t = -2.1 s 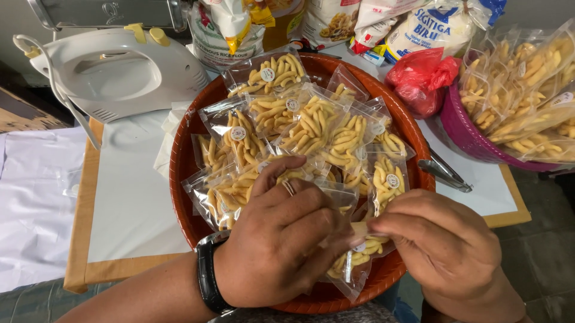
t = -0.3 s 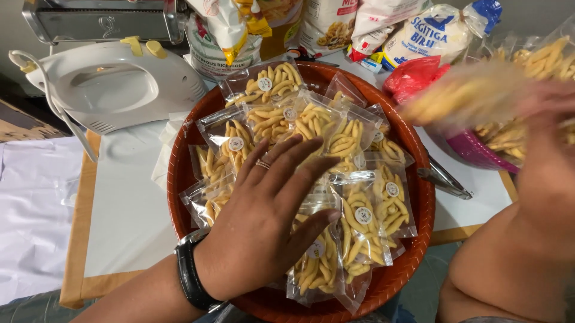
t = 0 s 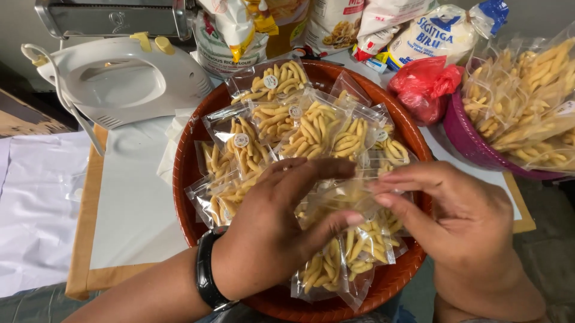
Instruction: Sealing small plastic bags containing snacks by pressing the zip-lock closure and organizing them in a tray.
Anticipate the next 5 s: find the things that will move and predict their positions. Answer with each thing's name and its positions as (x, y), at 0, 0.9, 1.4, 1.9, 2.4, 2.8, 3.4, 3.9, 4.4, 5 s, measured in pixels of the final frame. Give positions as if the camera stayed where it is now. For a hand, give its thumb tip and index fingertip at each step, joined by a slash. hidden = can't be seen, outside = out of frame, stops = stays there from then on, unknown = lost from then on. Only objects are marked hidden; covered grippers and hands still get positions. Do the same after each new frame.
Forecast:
clear zip bag of yellow snack sticks: (340, 201) (340, 216) (349, 219) (352, 218) (357, 221) (355, 237) (354, 249) (377, 206) (402, 137) (387, 143)
left hand: (360, 228)/(346, 168) (347, 222)/(340, 205) (346, 224)/(344, 209) (341, 223)/(343, 209) (348, 228)/(344, 215) (349, 238)/(342, 232) (341, 251)/(337, 248) (345, 251)/(337, 203) (315, 220)/(308, 176) (320, 221)/(320, 184)
right hand: (381, 201)/(390, 175) (378, 200)/(372, 199) (373, 214)/(366, 206) (364, 220)/(364, 205) (376, 220)/(369, 213) (373, 232)/(366, 230) (361, 252)/(360, 236) (447, 186)/(439, 187) (406, 114)/(387, 99) (407, 121)/(400, 93)

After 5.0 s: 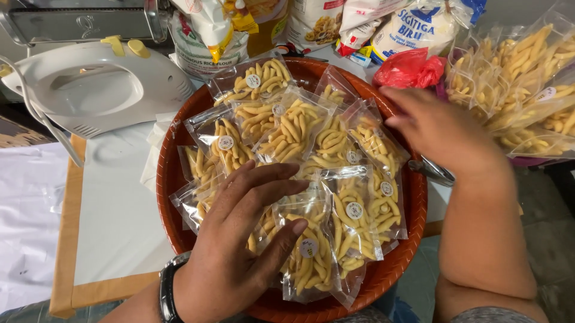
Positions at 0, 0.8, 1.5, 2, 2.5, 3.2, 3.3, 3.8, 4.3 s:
clear zip bag of yellow snack sticks: (523, 113) (517, 121) (471, 120) (315, 204) (308, 203) (323, 210) (325, 210) (327, 211) (329, 215)
left hand: (303, 223)/(301, 186) (300, 221)/(303, 195) (316, 222)/(313, 172) (320, 219)/(326, 188) (322, 210)/(326, 181) (323, 229)/(329, 193) (322, 230)/(331, 193) (324, 229)/(335, 198) (332, 229)/(337, 199)
right hand: (391, 115)/(383, 87) outside/(543, 111) (494, 170)/(477, 163) (344, 225)/(342, 206) (346, 205)/(327, 187) (348, 206)/(350, 197) (349, 203)/(352, 197) (351, 213)/(349, 197) (348, 203)/(349, 204)

